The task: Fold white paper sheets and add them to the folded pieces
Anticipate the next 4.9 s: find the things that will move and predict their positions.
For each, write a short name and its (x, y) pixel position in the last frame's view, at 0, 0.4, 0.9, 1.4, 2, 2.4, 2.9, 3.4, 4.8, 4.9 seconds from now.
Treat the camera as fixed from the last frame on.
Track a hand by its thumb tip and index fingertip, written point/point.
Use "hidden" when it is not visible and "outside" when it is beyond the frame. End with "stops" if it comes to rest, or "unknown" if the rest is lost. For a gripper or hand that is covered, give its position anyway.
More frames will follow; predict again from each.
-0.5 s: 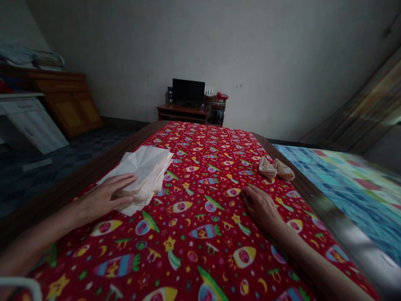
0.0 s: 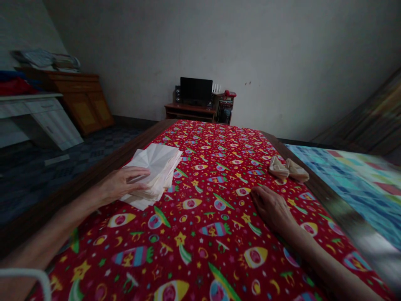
white creased paper sheet: (152, 163) (152, 163) (204, 183) (222, 206) (222, 206) (221, 205) (221, 203) stops
left hand: (153, 186)/(151, 175) (141, 174)/(140, 173) (200, 208)/(197, 211) (206, 232)/(212, 211) (202, 216)/(200, 224) (199, 223)/(201, 226) (201, 209)/(193, 220) (203, 205)/(196, 215) (201, 210)/(194, 219) (201, 211)/(194, 218)
right hand: (253, 195)/(252, 198) (253, 195)/(253, 199) (242, 209)/(239, 194) (245, 224)/(236, 223) (246, 218)/(242, 224) (246, 223)/(240, 226) (241, 213)/(251, 227) (239, 211)/(248, 224) (239, 210)/(244, 219) (238, 210)/(244, 219)

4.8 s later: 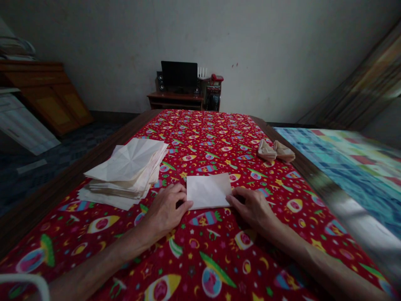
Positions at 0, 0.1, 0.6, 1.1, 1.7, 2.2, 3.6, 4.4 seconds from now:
left hand: (191, 201)/(185, 211) (191, 202)/(184, 210) (190, 198)/(184, 207) (190, 196)/(192, 187) (199, 218)/(220, 206) (193, 221)/(219, 206) (216, 216)/(219, 195) (196, 208)/(198, 186)
right hand: (229, 196)/(234, 204) (228, 196)/(235, 204) (228, 193)/(235, 202) (229, 194)/(235, 203) (228, 194)/(234, 201) (223, 236)/(215, 205) (232, 222)/(223, 207) (224, 205)/(219, 187)

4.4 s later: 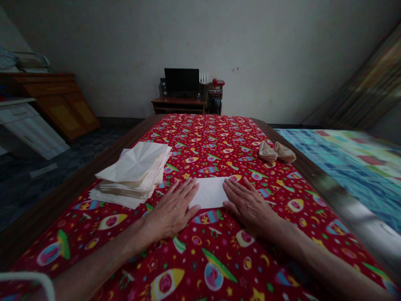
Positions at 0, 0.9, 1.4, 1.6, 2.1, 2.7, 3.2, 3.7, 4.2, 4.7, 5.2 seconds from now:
white creased paper sheet: (211, 192) (212, 189) (211, 200) (215, 206) (213, 194) stops
left hand: (198, 207)/(200, 187) (200, 211)/(204, 198) (195, 204)/(207, 201) (201, 212)/(210, 213) (200, 200)/(204, 198) (199, 194)/(198, 170) (202, 192)/(208, 187) (217, 220)/(225, 204) (215, 223)/(218, 202) (200, 220)/(208, 202) (212, 220)/(222, 204)
right hand: (225, 204)/(221, 187) (218, 210)/(215, 210) (231, 205)/(221, 200) (235, 210)/(229, 210) (231, 208)/(227, 210) (229, 201)/(233, 208) (229, 200)/(236, 209) (229, 200)/(233, 203) (226, 237)/(217, 206) (231, 230)/(223, 206) (227, 220)/(220, 205)

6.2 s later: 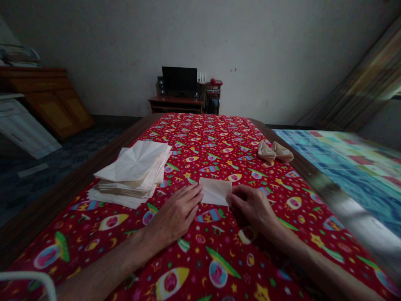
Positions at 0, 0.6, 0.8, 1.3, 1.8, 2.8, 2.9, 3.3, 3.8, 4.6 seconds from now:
white creased paper sheet: (215, 191) (215, 193) (215, 193) (215, 192) (228, 175) (220, 187) stops
left hand: (196, 206)/(206, 195) (195, 206)/(207, 196) (196, 206)/(206, 196) (196, 206)/(207, 196) (193, 199)/(208, 180) (210, 197)/(206, 204) stops
right hand: (230, 195)/(230, 199) (229, 200)/(232, 197) (230, 199)/(234, 199) (228, 200)/(232, 204) (244, 187)/(240, 189) (229, 202)/(228, 206) (229, 202)/(229, 206) (233, 211)/(229, 212) (236, 227)/(223, 207) (229, 220)/(224, 206)

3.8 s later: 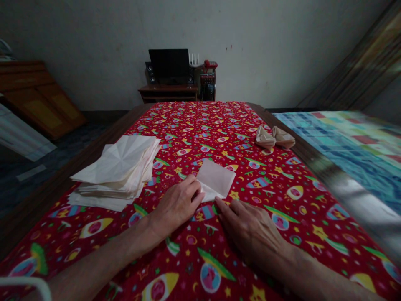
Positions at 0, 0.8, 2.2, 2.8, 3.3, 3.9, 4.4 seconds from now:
white creased paper sheet: (214, 181) (214, 181) (214, 181) (213, 182) (211, 184) (213, 180) (214, 189)
left hand: (202, 192)/(198, 197) (202, 191)/(198, 198) (211, 204)/(220, 197) (207, 218)/(212, 196) (195, 213)/(201, 201) (205, 208)/(219, 198) (198, 196)/(206, 195)
right hand: (231, 223)/(217, 202) (224, 216)/(219, 201) (231, 208)/(226, 211) (231, 211)/(226, 211) (228, 209)/(228, 212) (237, 188)/(229, 172) (232, 205)/(226, 202)

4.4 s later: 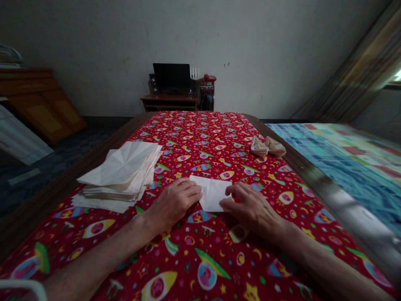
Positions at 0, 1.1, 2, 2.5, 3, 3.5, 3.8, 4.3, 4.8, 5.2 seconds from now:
left hand: (197, 200)/(204, 198) (188, 215)/(207, 207) (192, 219)/(209, 210) (189, 221)/(208, 212) (191, 223)/(207, 211) (189, 224)/(210, 209) stops
right hand: (228, 208)/(222, 205) (214, 197)/(219, 203) (212, 199)/(219, 202) (213, 199)/(219, 202) (213, 197)/(218, 200) (218, 224)/(205, 212) (227, 229)/(219, 214) (221, 203)/(221, 203) (215, 196)/(216, 197) (216, 195)/(218, 198)

